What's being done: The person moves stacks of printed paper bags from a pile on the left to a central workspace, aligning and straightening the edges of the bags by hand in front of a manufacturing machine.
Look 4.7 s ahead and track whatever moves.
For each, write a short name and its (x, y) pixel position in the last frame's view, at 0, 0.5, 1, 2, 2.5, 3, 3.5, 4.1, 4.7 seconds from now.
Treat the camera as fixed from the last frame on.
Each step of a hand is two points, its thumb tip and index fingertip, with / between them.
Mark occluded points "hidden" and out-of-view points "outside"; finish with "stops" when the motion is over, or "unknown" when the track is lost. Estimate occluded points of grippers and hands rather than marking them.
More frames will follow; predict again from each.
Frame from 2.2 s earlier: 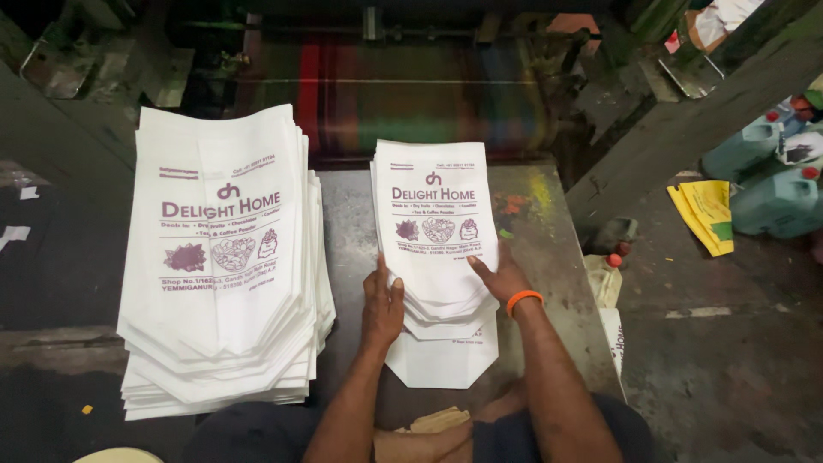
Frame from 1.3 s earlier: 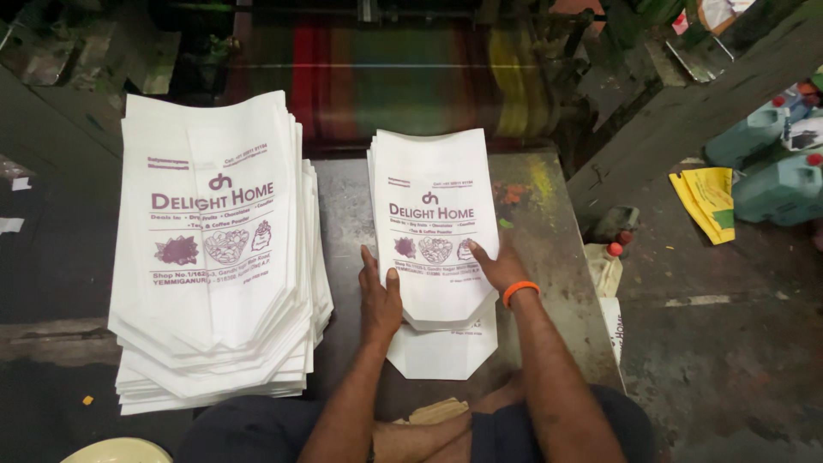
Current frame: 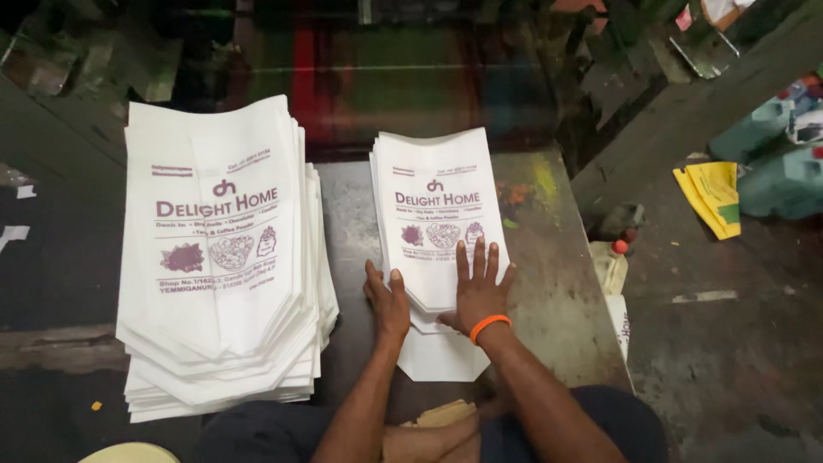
stack of white printed bags: (436, 221) (440, 223) (443, 227) (439, 229) (438, 233) (454, 240) (634, 248) (716, 276) (371, 136)
left hand: (396, 273)/(368, 263) (384, 266)/(390, 276) (393, 267)/(404, 271) (377, 260)/(399, 259) (362, 245)/(397, 269) (430, 253)/(413, 239) (578, 261)/(559, 221) (637, 272)/(611, 203) (233, 282)/(221, 215)
right hand: (438, 322)/(464, 242) (520, 240)/(517, 281) (529, 256)/(493, 304) (528, 239)/(486, 256) (528, 221)/(480, 257) (498, 244)/(492, 230) (656, 285)/(671, 253) (657, 189)/(663, 148) (438, 48)/(429, 0)

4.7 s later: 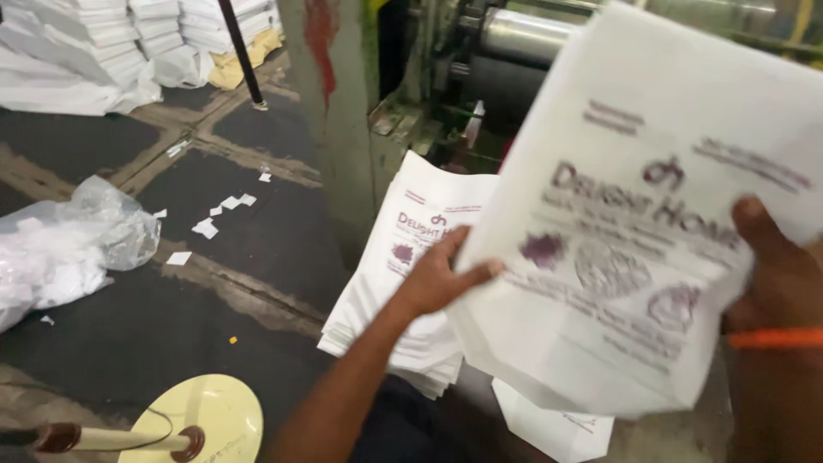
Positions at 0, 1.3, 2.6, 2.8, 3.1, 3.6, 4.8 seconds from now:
stack of white printed bags: (637, 219) (455, 249) stops
left hand: (500, 271)/(488, 233) (392, 242)/(369, 225) (549, 348)/(530, 356) (541, 352)/(535, 389) (538, 360)/(535, 397) (538, 370)/(541, 390) (551, 340)/(538, 342)
right hand: (714, 185)/(705, 158) (543, 272)/(541, 273) (659, 391)/(666, 401) (655, 409)/(655, 416) (643, 418)/(632, 431) (642, 394)/(619, 410) (651, 380)/(638, 396)

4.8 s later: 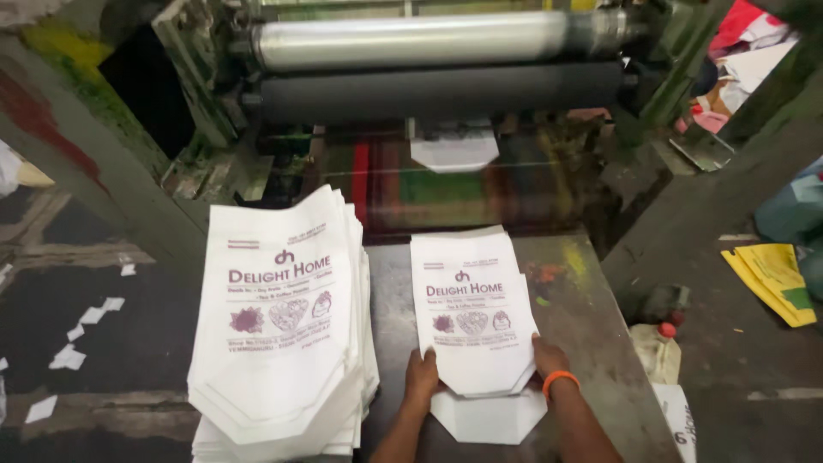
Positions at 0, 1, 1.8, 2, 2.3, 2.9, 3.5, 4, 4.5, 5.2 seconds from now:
left hand: (432, 337)/(427, 340) (421, 347)/(414, 341) stops
right hand: (530, 330)/(528, 347) (516, 332)/(515, 355) (524, 325)/(517, 344) (523, 328)/(519, 344) (525, 321)/(519, 345) (524, 320)/(532, 331) (531, 315)/(527, 344) (523, 318)/(528, 338) (530, 313)/(527, 343) (519, 319)/(530, 328)

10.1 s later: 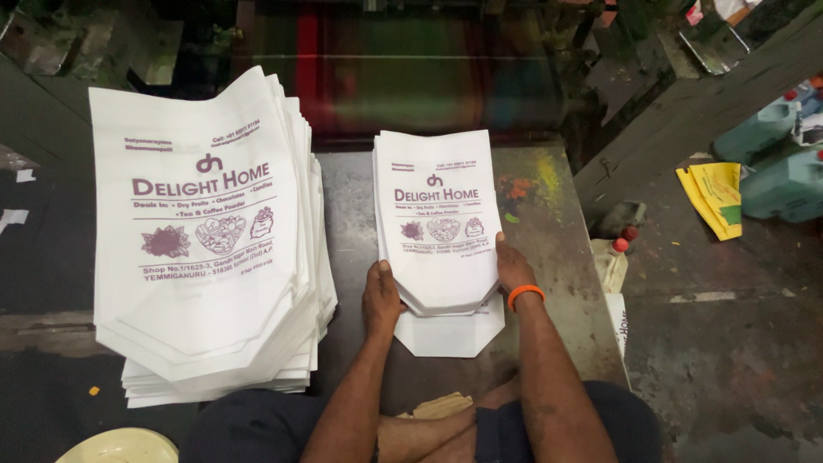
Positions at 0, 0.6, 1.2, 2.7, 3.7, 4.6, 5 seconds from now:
right hand: (500, 233)/(496, 255) (502, 233)/(499, 253) (499, 239)/(501, 255) (514, 245)/(502, 261) (514, 229)/(496, 259) (512, 228)/(494, 259) (503, 226)/(499, 248)

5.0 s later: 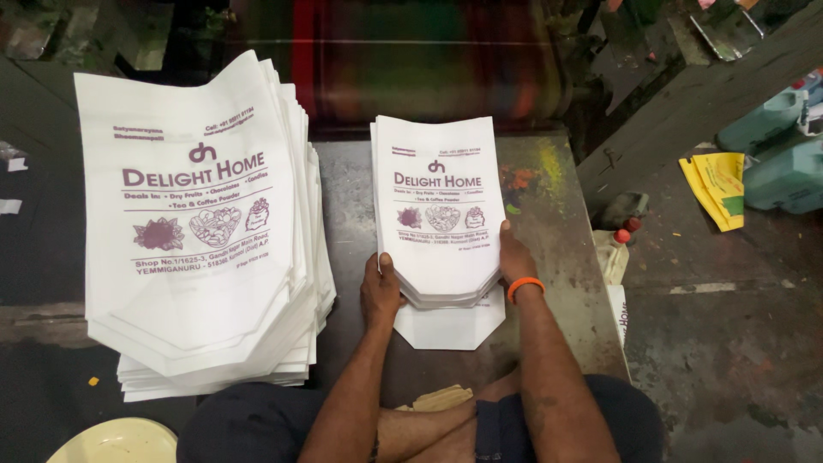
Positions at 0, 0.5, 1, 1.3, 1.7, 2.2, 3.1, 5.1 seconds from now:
stack of white printed bags: (438, 211) (439, 211) (440, 208) (440, 207) (443, 212) (448, 223) (445, 224) (372, 216)
left hand: (388, 254)/(383, 253) (386, 254)/(383, 253) (389, 254)/(382, 253) (389, 254)/(383, 253) (373, 248)/(385, 254) (376, 227)/(392, 252) (395, 218)/(392, 243) (191, 357)/(210, 333)
right hand: (504, 217)/(500, 239) (510, 220)/(496, 246) (507, 221)/(501, 255) (509, 219)/(497, 247) (525, 219)/(496, 255) (524, 214)/(489, 226) (507, 214)/(488, 229) unknown

